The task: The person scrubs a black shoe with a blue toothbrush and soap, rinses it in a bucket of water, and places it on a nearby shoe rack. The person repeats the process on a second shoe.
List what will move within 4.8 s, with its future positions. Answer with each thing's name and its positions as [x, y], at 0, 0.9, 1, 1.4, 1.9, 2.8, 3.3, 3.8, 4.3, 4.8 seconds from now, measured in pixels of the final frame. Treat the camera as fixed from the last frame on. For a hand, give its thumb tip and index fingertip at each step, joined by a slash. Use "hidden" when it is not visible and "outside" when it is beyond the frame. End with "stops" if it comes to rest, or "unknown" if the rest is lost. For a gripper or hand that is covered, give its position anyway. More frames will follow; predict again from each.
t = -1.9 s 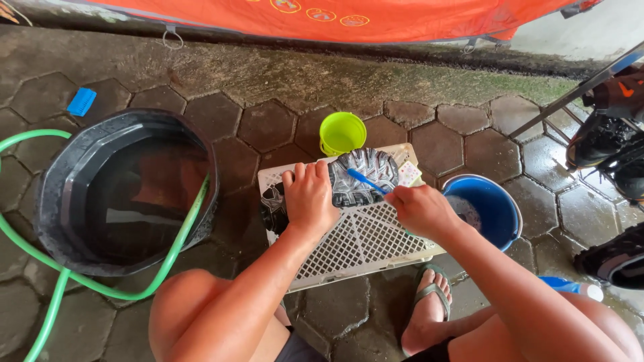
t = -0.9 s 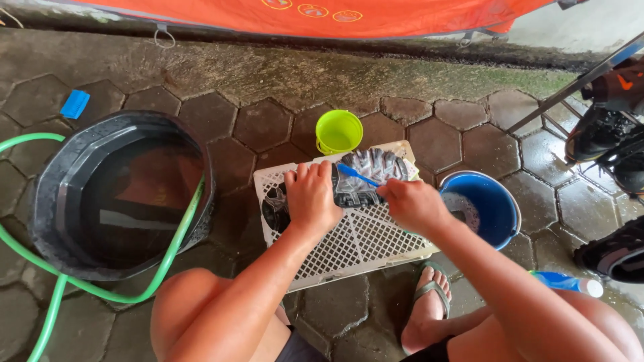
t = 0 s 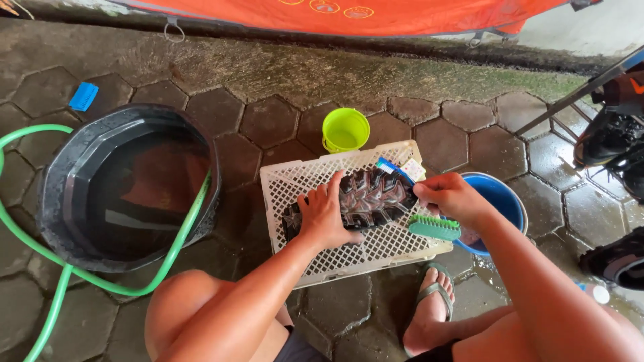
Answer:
black and grey hiking shoe: [354, 201] [338, 194] [336, 193] [340, 196] [343, 191] [339, 206] [339, 194] [335, 186] stops
blue toothbrush: [401, 174] [388, 207] [410, 196] [415, 197] [395, 208] [394, 239] [388, 210] [393, 193] [381, 185] [381, 185]
left hand: [362, 241]/[337, 173] [331, 211]/[362, 159] [328, 212]/[362, 157] [331, 213]/[364, 160] [327, 207]/[355, 154] [327, 228]/[376, 189] [327, 213]/[353, 158] [324, 200]/[337, 143] [332, 202]/[333, 140] [338, 203]/[328, 143]
right hand: [413, 188]/[418, 204] [408, 200]/[415, 201] [433, 188]/[440, 189] [434, 189]/[437, 188] [421, 202]/[422, 204] [415, 215]/[414, 223] [410, 205]/[420, 219] [414, 193]/[425, 208] [402, 191]/[413, 204] [400, 190]/[407, 203]

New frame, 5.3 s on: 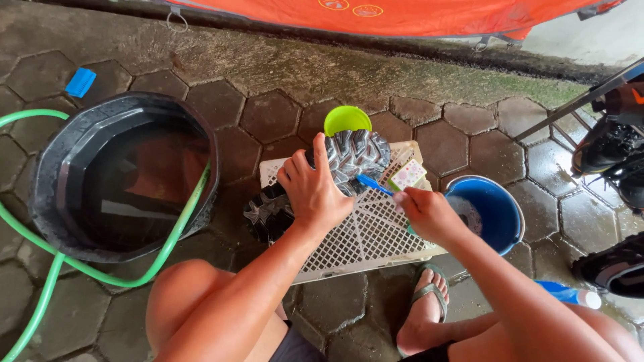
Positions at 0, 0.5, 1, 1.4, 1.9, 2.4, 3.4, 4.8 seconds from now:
black and grey hiking shoe: [337, 173] [338, 177] [337, 179] [347, 200] [345, 202] [339, 207] [342, 208] [355, 199]
blue toothbrush: [377, 186] [368, 186] [390, 197] [403, 191] [409, 201] [388, 213] [393, 223] [406, 221]
left hand: [346, 198]/[317, 137] [342, 199]/[323, 138] [335, 197]/[327, 137] [331, 217]/[367, 164] [335, 220]/[378, 173] [337, 230]/[384, 190] [335, 231]/[380, 187] [347, 235]/[366, 166]
right hand: [394, 198]/[399, 211] [389, 193]/[394, 209] [414, 199]/[422, 213] [429, 185]/[440, 189] [433, 195]/[441, 198] [409, 203]/[420, 204] [418, 211]/[417, 217] [426, 215]/[427, 218]

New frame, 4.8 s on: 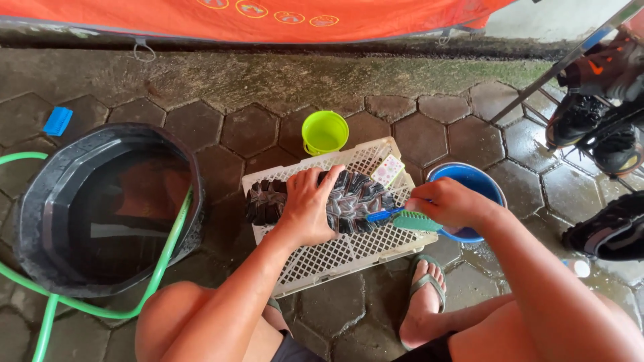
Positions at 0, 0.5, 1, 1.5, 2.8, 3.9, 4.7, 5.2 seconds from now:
black and grey hiking shoe: [334, 199] [338, 180] [313, 180] [304, 186] [272, 196] stops
blue toothbrush: [387, 213] [429, 207] [456, 203] [302, 206] [332, 222] [328, 221] [310, 221] [323, 216]
left hand: [331, 235]/[340, 165] [355, 192]/[295, 133] [314, 196]/[267, 142] [260, 170]/[253, 164] [240, 190]/[221, 183] [242, 187]/[220, 187] stops
right hand: [406, 205]/[407, 208] [489, 212]/[487, 210] [466, 207]/[472, 223] [310, 231]/[302, 223] [347, 239]/[342, 236] [324, 241]/[330, 249] [312, 244]/[314, 250] [320, 237]/[323, 244]

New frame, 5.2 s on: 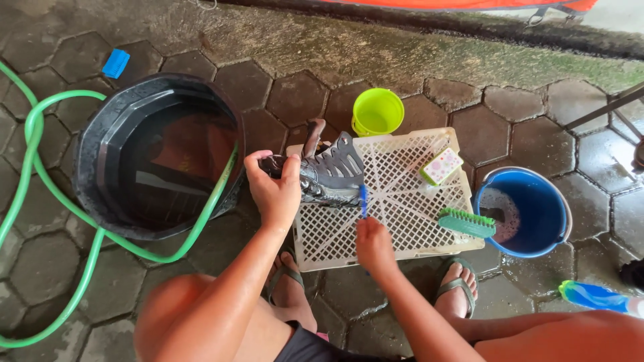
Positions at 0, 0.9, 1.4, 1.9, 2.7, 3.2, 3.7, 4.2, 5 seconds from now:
black and grey hiking shoe: [322, 171] [322, 171] [321, 172] [324, 172] [350, 181] [357, 187] [344, 176] [335, 170] [340, 174]
blue toothbrush: [363, 202] [340, 206] [363, 207] [332, 206] [336, 197] [341, 214] [355, 219] [361, 206] [334, 227]
left hand: [293, 156]/[270, 155] [295, 155]/[272, 151] [291, 155]/[267, 153] [296, 159]/[275, 154] [291, 146]/[317, 149] [310, 148]/[333, 153] [323, 148]/[304, 143] [302, 147]/[287, 148] [307, 149]/[292, 149]
right hand: [357, 222]/[357, 230] [336, 234]/[335, 243] [360, 230]/[358, 236] [331, 233]/[333, 235] [338, 225]/[339, 226] [342, 236]/[342, 241] [353, 242]/[356, 248] [352, 232]/[354, 238] [332, 245]/[329, 258]

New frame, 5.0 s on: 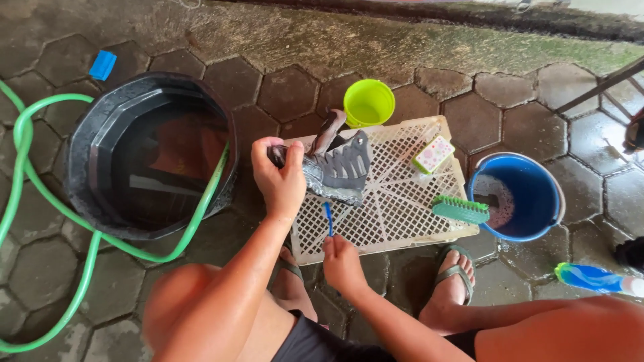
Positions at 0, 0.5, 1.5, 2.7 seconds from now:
black and grey hiking shoe: [330, 166] [316, 164] [365, 179] [400, 155]
blue toothbrush: [329, 220] [361, 199] [420, 190] [432, 155]
left hand: [296, 143]/[281, 144] [282, 142]/[266, 143] [389, 259]/[402, 180] [405, 205]/[408, 128]
right hand: [328, 238]/[326, 252] [355, 215]/[348, 229] [394, 196]/[402, 213] [469, 168]/[465, 177]

